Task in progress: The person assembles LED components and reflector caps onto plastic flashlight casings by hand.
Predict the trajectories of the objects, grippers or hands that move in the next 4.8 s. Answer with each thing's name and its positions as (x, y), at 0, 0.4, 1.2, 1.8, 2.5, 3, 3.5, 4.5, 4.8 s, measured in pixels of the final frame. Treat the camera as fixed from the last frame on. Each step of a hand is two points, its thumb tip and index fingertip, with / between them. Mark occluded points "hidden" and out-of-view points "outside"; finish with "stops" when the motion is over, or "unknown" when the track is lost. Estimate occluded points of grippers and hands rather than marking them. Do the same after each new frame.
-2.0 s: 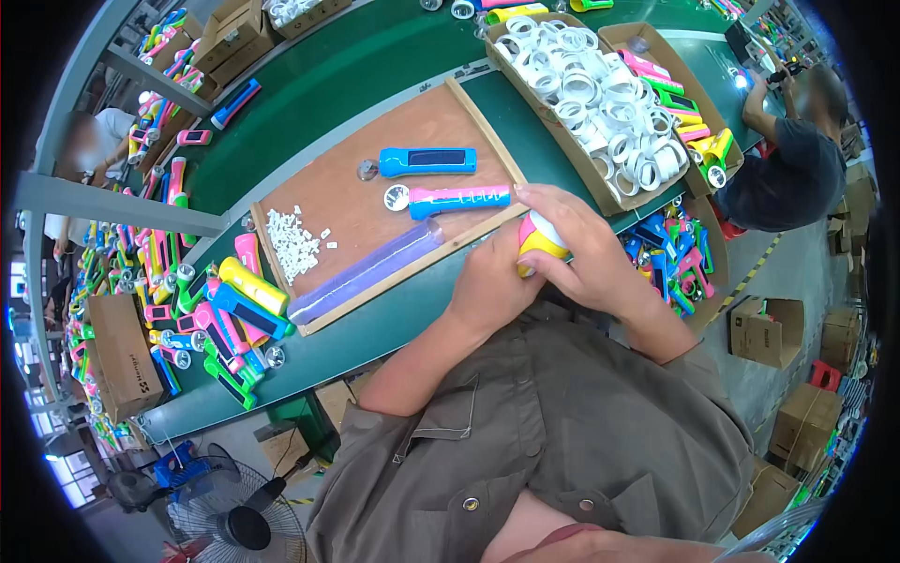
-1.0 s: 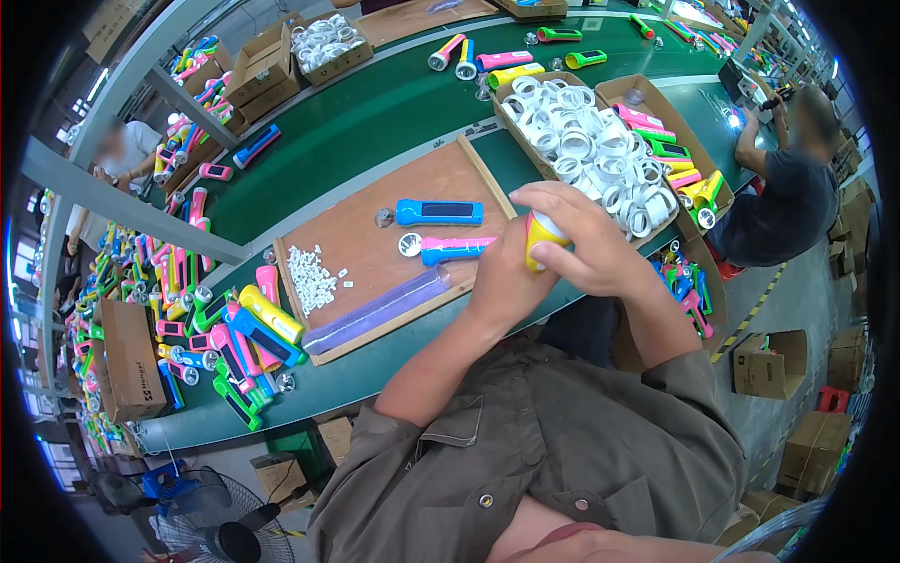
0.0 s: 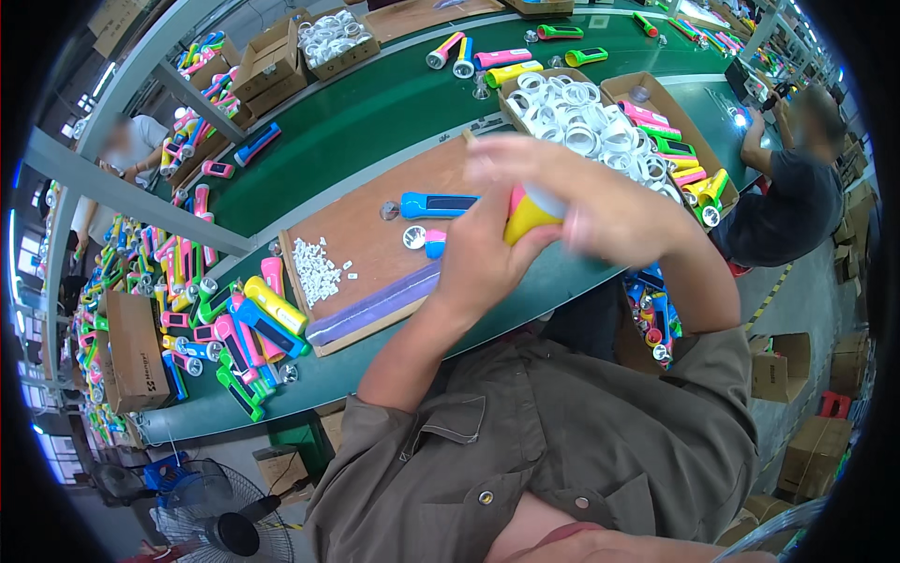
yellow and pink flashlight: (526, 222) (528, 274) (516, 196) (527, 194) (521, 216) (502, 205) (507, 205) (498, 213) (497, 205)
white plastic ring cap: (546, 200) (560, 206) (527, 177) (537, 178) (523, 187) (509, 195) (514, 197) (502, 205) (510, 200)
left hand: (553, 222)/(525, 182) (540, 213)/(551, 225) (533, 212)/(502, 170) (538, 210)/(506, 160) (548, 253)/(546, 209) (529, 213)/(510, 155) (543, 224)/(518, 158) (504, 246)/(517, 196) (529, 215)/(510, 156)
right hand: (551, 237)/(487, 170) (523, 181)/(483, 199) (500, 148)/(481, 162) (515, 151)/(491, 154) (512, 173)/(488, 147) (552, 168)/(493, 130) (524, 199)/(480, 147) (500, 217)/(455, 172) (507, 193)/(486, 157)

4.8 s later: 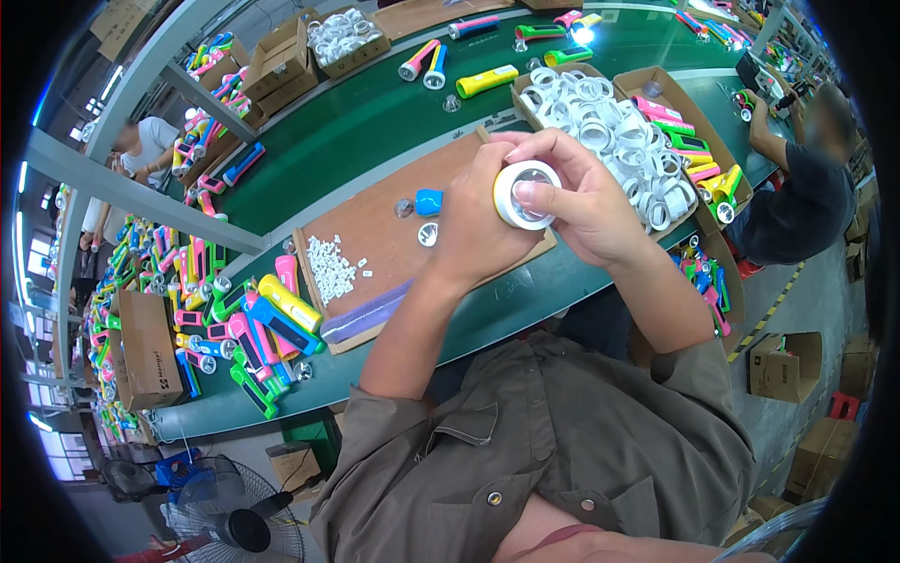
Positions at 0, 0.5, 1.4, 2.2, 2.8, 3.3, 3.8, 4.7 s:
yellow and pink flashlight: (516, 200) (530, 204) (496, 210) (526, 203) (590, 273) (563, 189) (538, 168) (253, 178)
white plastic ring cap: (529, 194) (530, 199) (502, 201) (524, 195) (620, 185) (580, 128) (556, 122) (252, 162)
left hand: (547, 210)/(529, 150) (557, 219)/(539, 173) (542, 230)/(519, 174) (545, 214)/(524, 172) (551, 326)/(580, 291) (554, 231)/(544, 197) (529, 191)/(508, 170) (353, 149)/(343, 135)
right hand: (527, 187)/(505, 151) (516, 195)/(488, 164) (510, 203)/(476, 165) (497, 228)/(490, 155) (581, 204)/(561, 203) (586, 66)/(536, 101) (538, 86)/(507, 104) (614, 277)/(603, 273)

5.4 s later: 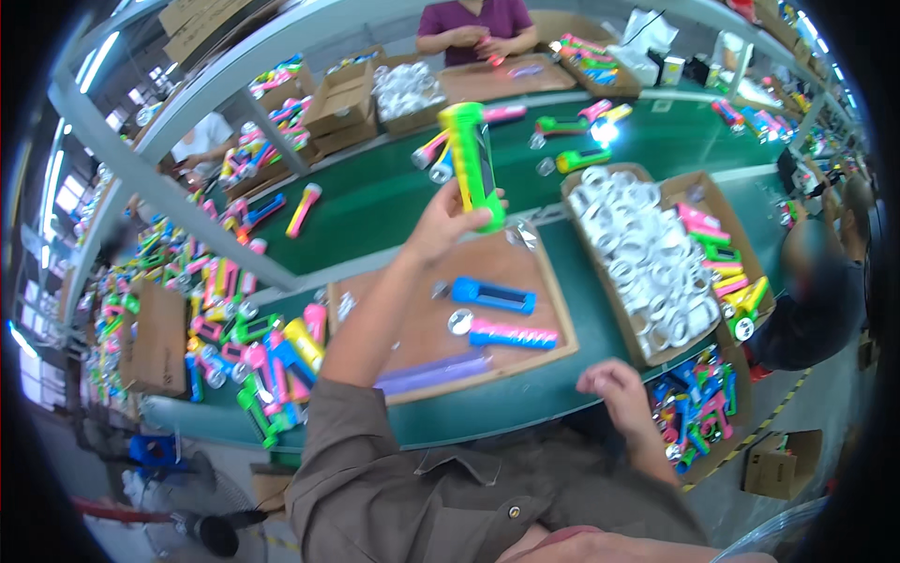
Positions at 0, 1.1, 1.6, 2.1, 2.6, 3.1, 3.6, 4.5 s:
green and yellow flashlight: (474, 166) (530, 428) (545, 444) (548, 440) (521, 438) (477, 452) (487, 467) (557, 469)
silver LED reflector: hidden hidden (561, 420) (560, 415) (531, 413) (484, 431) (486, 446) (569, 446)
left hand: (490, 216)/(487, 185) (548, 415)/(552, 397) (550, 461)/(550, 410) (563, 469)/(552, 396) (542, 459)/(525, 411) (497, 473)/(482, 412) (515, 483)/(477, 429) (576, 487)/(568, 428)
right hand: (598, 378)/(589, 377) (571, 417)/(542, 355) (549, 442)/(558, 373) (567, 438)/(571, 412) (540, 435)/(542, 412) (494, 452)/(495, 428) (501, 461)/(498, 434) (584, 456)/(581, 448)

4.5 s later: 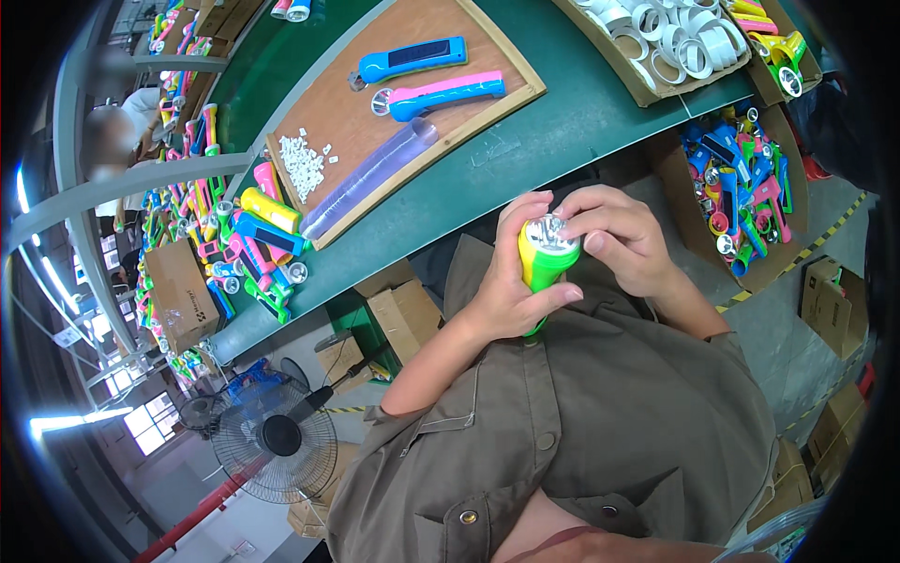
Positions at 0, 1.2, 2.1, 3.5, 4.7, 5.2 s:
green and yellow flashlight: (544, 270) (464, 248) (476, 247) (492, 245) (485, 245) (483, 249)
silver LED reflector: (551, 232) (464, 217) (482, 221) (498, 218) (488, 216) (486, 220)
left hand: (581, 298)/(546, 204) (505, 262)/(457, 223) (516, 259)/(456, 213) (526, 259)/(482, 214) (524, 259)/(488, 219) (522, 256)/(482, 224)
right hand: (579, 247)/(571, 235) (479, 254)/(453, 220) (491, 256)/(487, 219) (518, 238)/(502, 220) (505, 236)/(489, 222) (508, 245)/(485, 226)

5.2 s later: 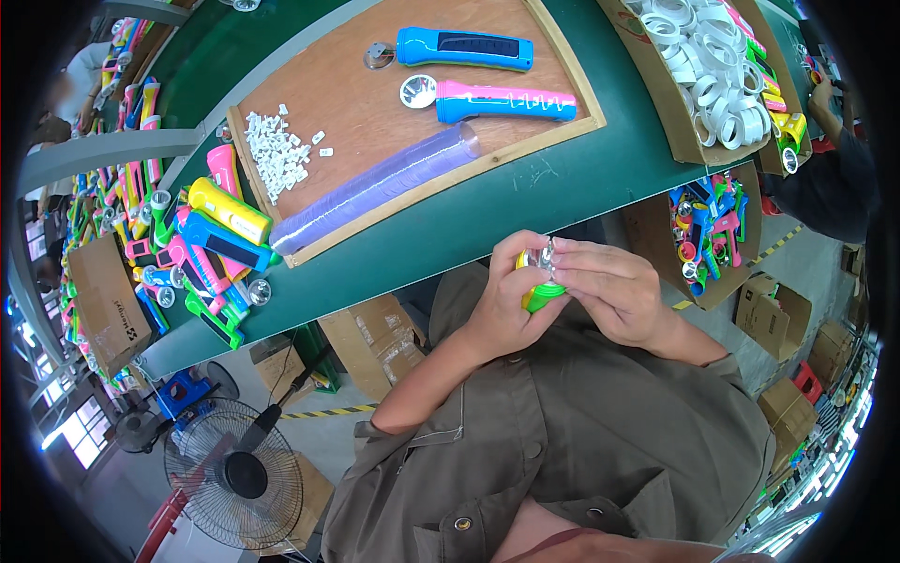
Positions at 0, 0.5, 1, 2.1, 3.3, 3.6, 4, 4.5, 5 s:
green and yellow flashlight: (540, 290) (540, 286) (539, 284) (422, 280) (470, 273) (481, 277) (494, 265) (510, 270) (515, 280)
silver LED reflector: (544, 259) (547, 261) (544, 258) (412, 254) (471, 239) (481, 245) (491, 233) (516, 234) (520, 232)
clear plastic lens: hidden hidden hidden hidden (509, 172) (519, 180) (502, 176) (514, 231) (519, 232)
left hand: (564, 295)/(548, 267) (565, 296)/(535, 244) (564, 289)/(537, 241) (440, 266)/(405, 267) (497, 272)/(468, 248) (508, 282)/(478, 253) (514, 262)/(491, 239) (542, 270)/(495, 232) (543, 275)/(505, 232)
right hand: (569, 289)/(558, 271) (567, 286)/(562, 248) (561, 284)/(556, 253) (477, 170)/(469, 121) (526, 150)/(507, 139) (526, 152)/(508, 147) (528, 186)/(506, 183) (534, 264)/(515, 244) (531, 262)/(524, 240)

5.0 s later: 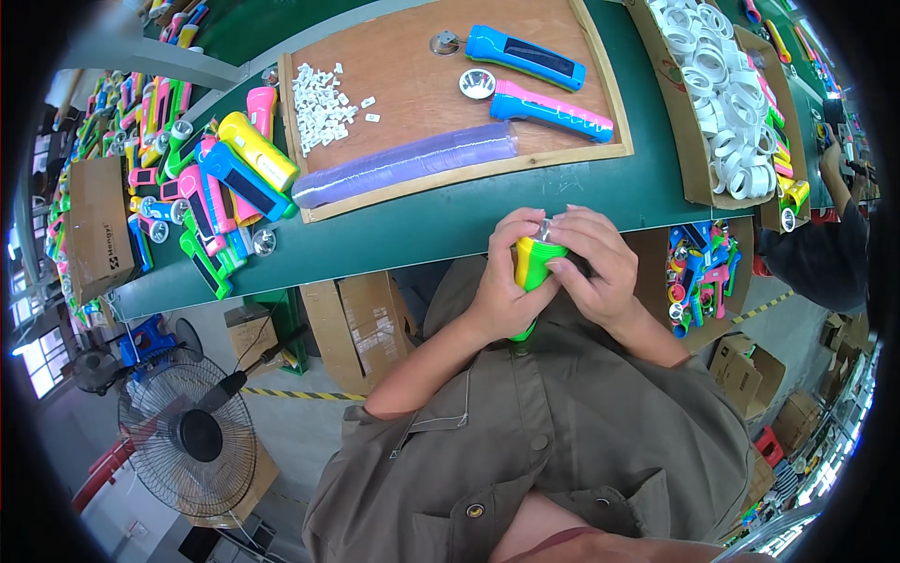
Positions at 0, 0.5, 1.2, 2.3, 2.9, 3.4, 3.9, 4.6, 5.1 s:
green and yellow flashlight: (533, 273) (532, 284) (542, 282) (517, 240) (518, 196) (516, 192) (531, 147) (553, 136) (555, 122)
silver LED reflector: (544, 231) (545, 241) (556, 247) (532, 212) (532, 149) hidden hidden hidden hidden
clear plastic lens: (546, 229) (546, 240) (556, 245) (533, 210) (531, 147) hidden hidden hidden hidden
white plastic ring cap: hidden hidden hidden (719, 79) (623, 108) (540, 162) (537, 117) (574, 81) (580, 66)
left hand: (555, 277)/(534, 225) (556, 287)/(534, 241) (556, 291)/(543, 243) (530, 249)/(522, 212) (547, 218)/(506, 152) (546, 200)/(522, 185) (571, 167)/(535, 91) (581, 187)/(515, 97) (586, 178)/(566, 105)
right hand: (552, 258)/(552, 235) (549, 270)/(551, 250) (550, 283)/(575, 252) (718, 98)/(715, 83) (654, 142)/(604, 69) (529, 221)/(497, 116) (531, 160)/(493, 74) (569, 129)/(523, 28) (557, 112)/(529, 16)

